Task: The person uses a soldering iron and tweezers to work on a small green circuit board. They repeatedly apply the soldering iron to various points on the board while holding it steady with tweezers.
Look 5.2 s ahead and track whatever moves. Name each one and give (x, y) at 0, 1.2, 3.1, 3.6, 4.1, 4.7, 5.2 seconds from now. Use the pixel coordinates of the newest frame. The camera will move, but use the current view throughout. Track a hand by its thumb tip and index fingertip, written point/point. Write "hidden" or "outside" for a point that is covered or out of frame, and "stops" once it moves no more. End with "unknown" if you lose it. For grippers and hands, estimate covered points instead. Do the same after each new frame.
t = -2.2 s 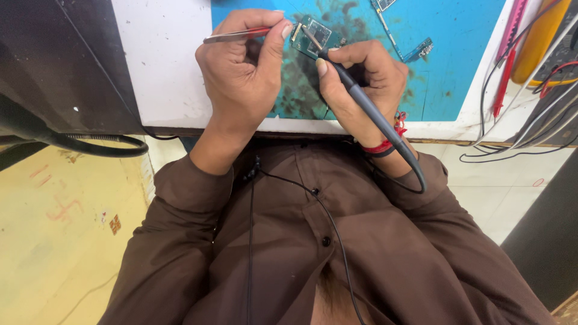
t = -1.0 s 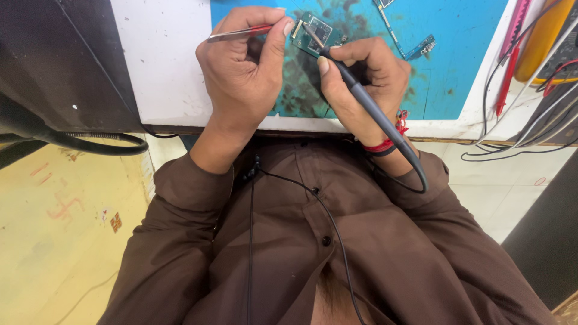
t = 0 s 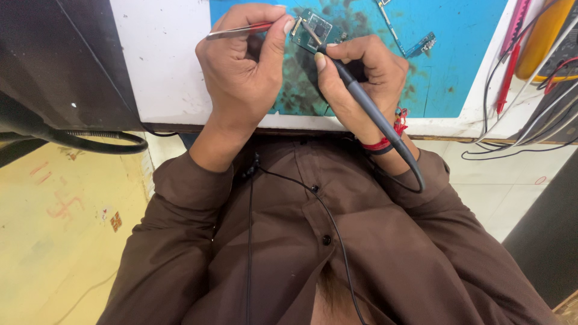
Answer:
soldering iron with dark grey handle: (352, 84) (352, 85) hidden hidden hidden (372, 50) (368, 46)
red and silver tweezers: (245, 30) (244, 32) (214, 30) (227, 19) (224, 34) (223, 17) (228, 19)
left hand: (286, 17)/(282, 15) (286, 18)/(281, 19) (254, 19)/(252, 13) (271, 10)/(263, 1) (265, 24)/(256, 12) (261, 4)/(254, 4) (269, 5)/(261, 3)
right hand: (321, 56)/(333, 52) (323, 57)/(335, 51) outside outside unknown

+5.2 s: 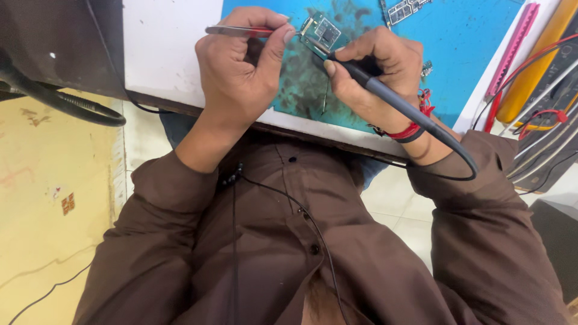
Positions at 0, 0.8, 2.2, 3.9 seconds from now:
red and silver tweezers: (248, 32) (251, 34) (252, 33) (258, 41)

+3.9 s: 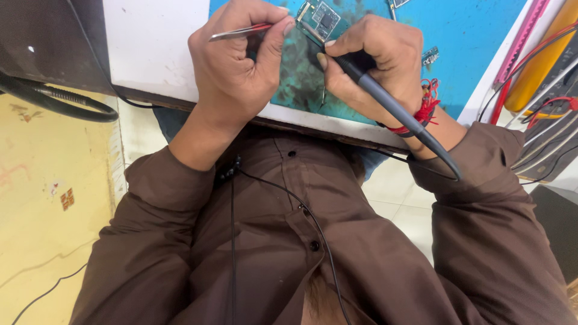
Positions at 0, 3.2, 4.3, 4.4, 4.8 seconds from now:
red and silver tweezers: (248, 31) hidden (258, 47) (249, 43) (245, 34)
left hand: (289, 18)/(279, 19) outside (293, 33)/(286, 28) (289, 29)/(282, 24) (284, 20)/(276, 19)

